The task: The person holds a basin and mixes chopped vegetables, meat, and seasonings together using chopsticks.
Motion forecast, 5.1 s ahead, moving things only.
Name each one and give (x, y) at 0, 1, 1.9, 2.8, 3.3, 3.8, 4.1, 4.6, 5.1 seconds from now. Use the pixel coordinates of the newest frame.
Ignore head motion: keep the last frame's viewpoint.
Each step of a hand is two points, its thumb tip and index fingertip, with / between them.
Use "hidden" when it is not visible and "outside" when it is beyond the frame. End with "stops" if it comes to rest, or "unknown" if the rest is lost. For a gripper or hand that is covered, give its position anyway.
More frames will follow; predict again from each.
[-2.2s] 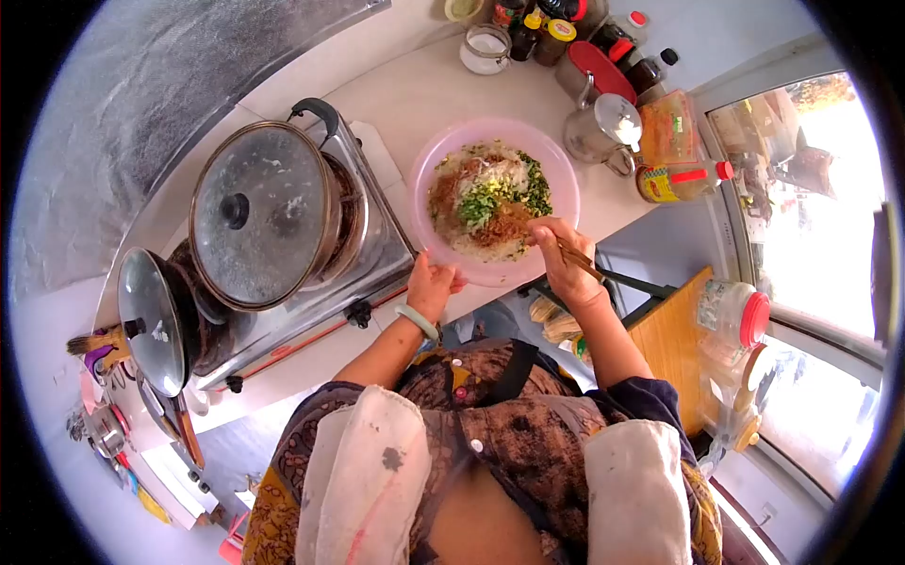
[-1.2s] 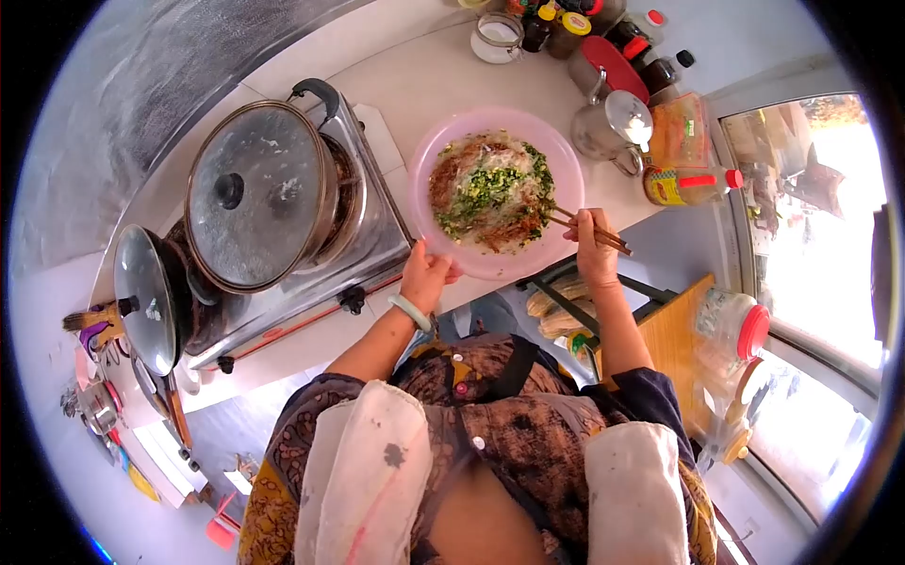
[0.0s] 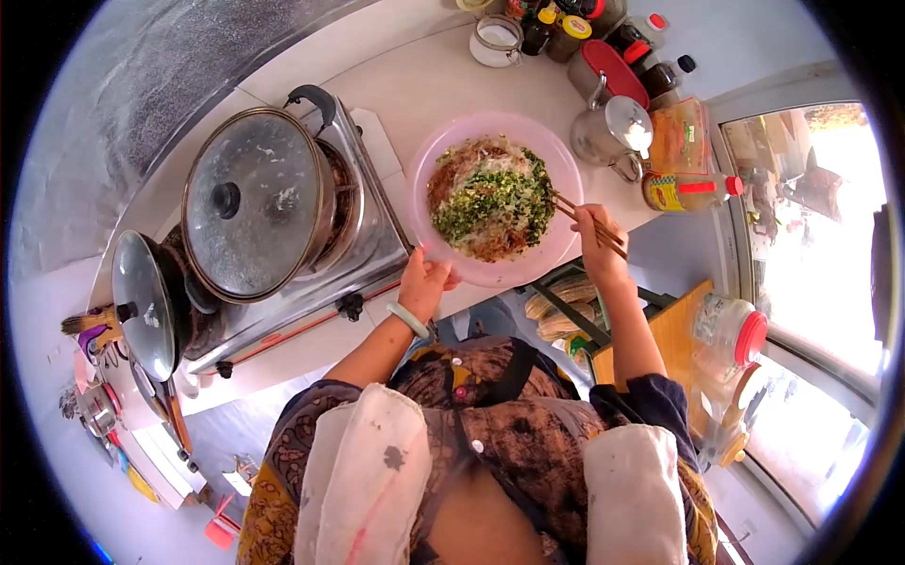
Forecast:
pair of wooden chopsticks: (587, 223) (543, 238) (549, 230) (568, 177) (527, 134) (568, 216) (508, 212) (561, 161) (512, 212)
right hand: (582, 213)/(579, 213) (526, 222)/(524, 216) (536, 226)/(531, 223) (551, 161)/(543, 163) (515, 132)/(514, 137) (542, 210)/(537, 210) (487, 206)/(482, 203) (550, 145)/(540, 148) (491, 211)/(485, 206)

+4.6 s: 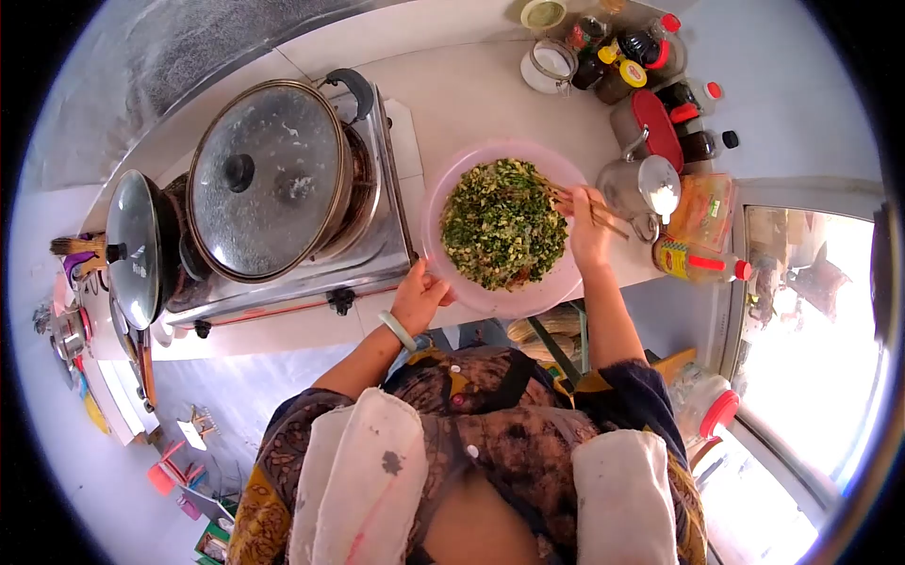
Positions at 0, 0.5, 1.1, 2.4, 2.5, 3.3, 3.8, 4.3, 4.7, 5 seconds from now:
pair of wooden chopsticks: (585, 209) (527, 254) (592, 263) (497, 299) (497, 289) (553, 262) (529, 265) (581, 222) (549, 293) (510, 281)
right hand: (579, 191)/(568, 190) (506, 249)/(502, 243) (589, 251)/(584, 246) (496, 296)/(491, 290) (488, 289)/(484, 282) (538, 245)/(531, 240) (509, 250)/(506, 242) (566, 203)/(556, 203) (527, 283)/(521, 273) (508, 275)/(501, 270)

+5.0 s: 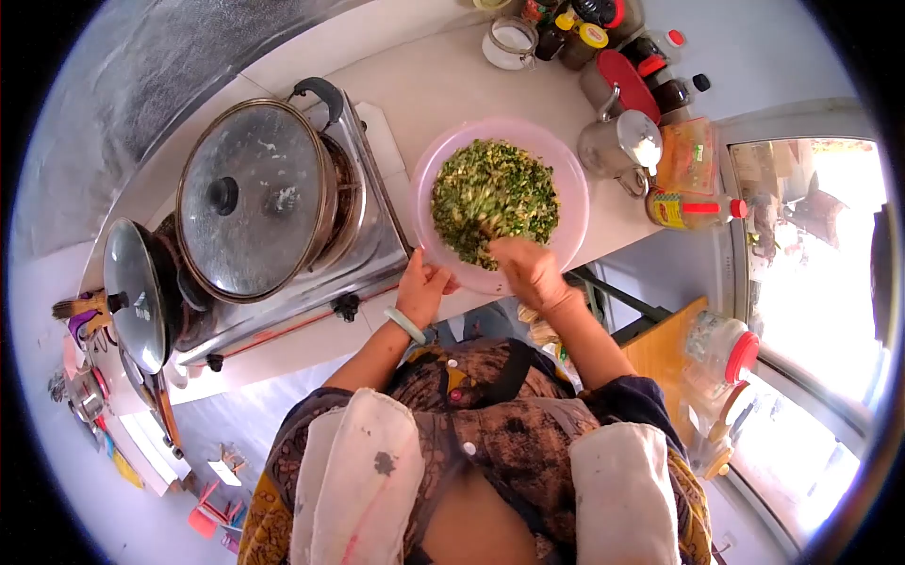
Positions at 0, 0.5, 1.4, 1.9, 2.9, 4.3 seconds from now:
pink plastic basin of vegetable filling: (499, 206) (499, 206) (500, 205) (500, 206) (507, 212) (509, 227)
pair of wooden chopsticks: (509, 256) (586, 247) (574, 230) (535, 209) (542, 294) (529, 284)
left hand: (446, 270)/(424, 246) (446, 269)/(423, 244) (447, 268)/(433, 246) (446, 268)/(425, 244) (475, 292)/(465, 273) (441, 272)/(420, 244)
right hand: (506, 251)/(498, 247) (574, 233)/(571, 227) (559, 219)/(550, 219) (522, 193)/(513, 188) (526, 284)/(520, 272) (525, 277)/(520, 268)

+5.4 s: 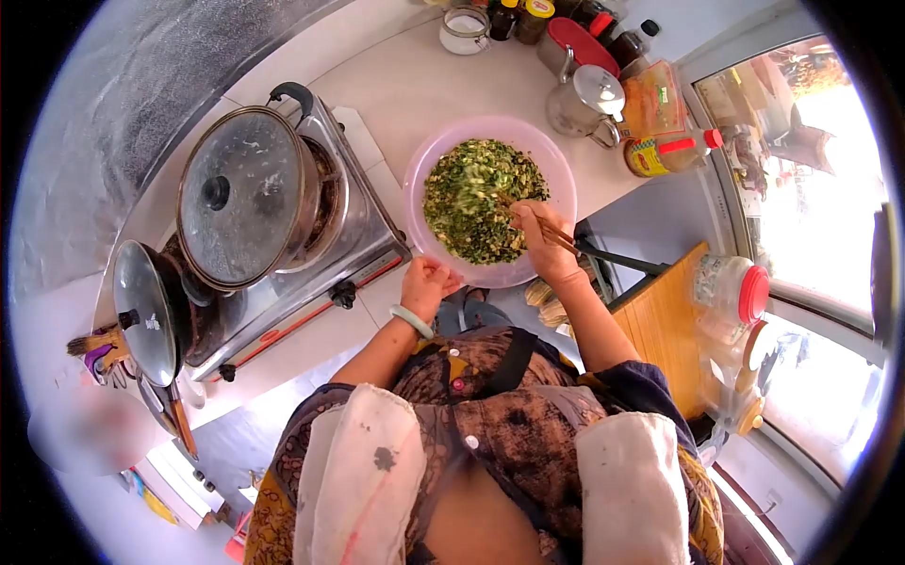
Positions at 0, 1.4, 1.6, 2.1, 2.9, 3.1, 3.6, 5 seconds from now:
pair of wooden chopsticks: (542, 227) (571, 221) (576, 233) (561, 218) (562, 206) (543, 229) (515, 270) (559, 243)
right hand: (524, 212)/(517, 209) (565, 210)/(553, 207) (570, 226)/(566, 222) (541, 206)/(536, 203) (540, 192)/(534, 188) (529, 220)/(524, 214) (500, 264)/(496, 258) (547, 234)/(540, 231)

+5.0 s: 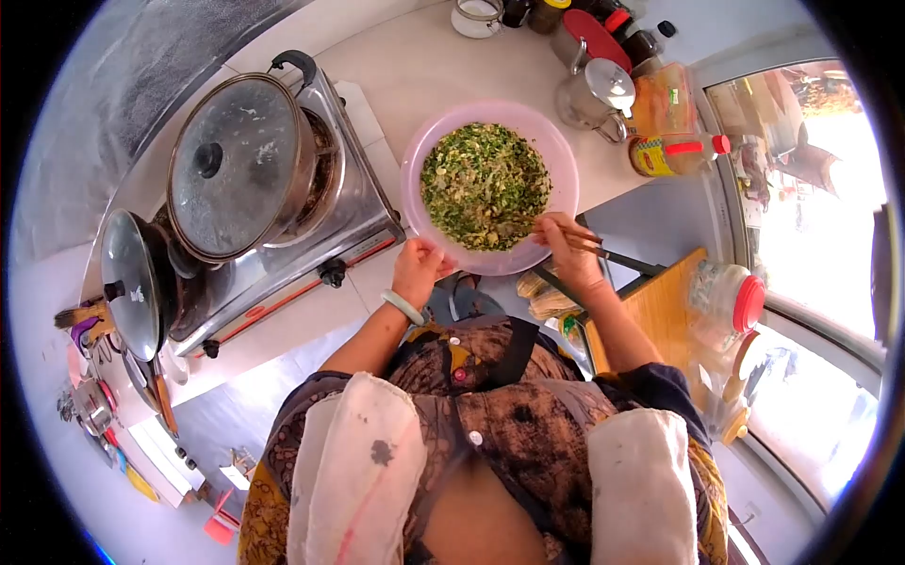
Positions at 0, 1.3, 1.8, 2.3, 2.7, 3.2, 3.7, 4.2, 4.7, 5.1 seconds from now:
pair of wooden chopsticks: (559, 234) (557, 245) (570, 182) (548, 251) (579, 216) (574, 230) (522, 242) (568, 211) (501, 267) (577, 201)
right hand: (547, 224)/(540, 220) (545, 234)/(541, 232) (556, 170)/(550, 165) (532, 241)/(522, 235) (565, 207)/(558, 206) (564, 222)/(557, 221) (503, 236)/(498, 228) (552, 201)/(546, 196) (486, 258)/(480, 248) (560, 195)/(554, 186)

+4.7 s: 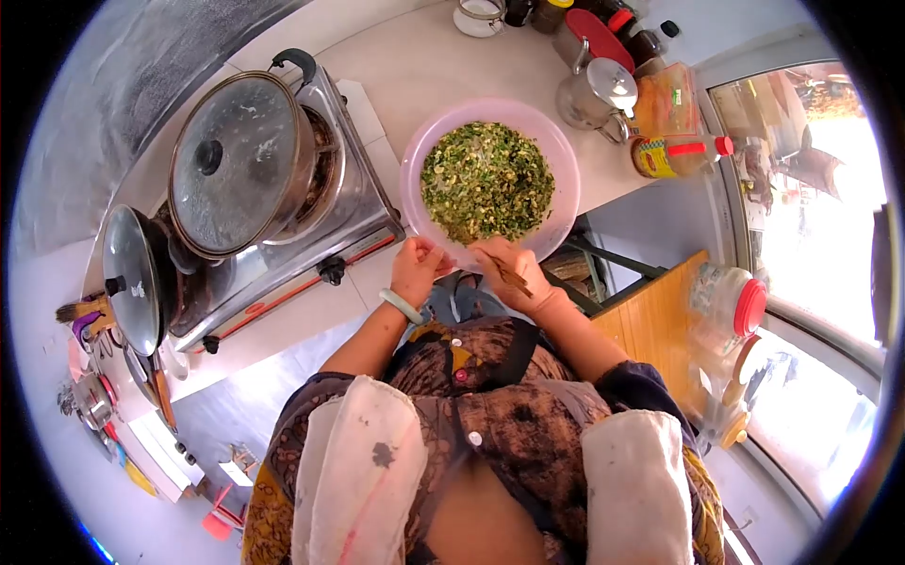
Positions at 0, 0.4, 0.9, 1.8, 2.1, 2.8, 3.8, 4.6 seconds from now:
pair of wooden chopsticks: (499, 267) (577, 201) (559, 233) (562, 224) (474, 249) (550, 209) (579, 213) (552, 183)
right hand: (485, 257)/(478, 248) (559, 195)/(554, 186) (547, 217)/(535, 218) (541, 216)/(534, 211) (472, 250)/(462, 240) (531, 194)/(527, 186) (570, 200)/(564, 195) (529, 168)/(523, 169)

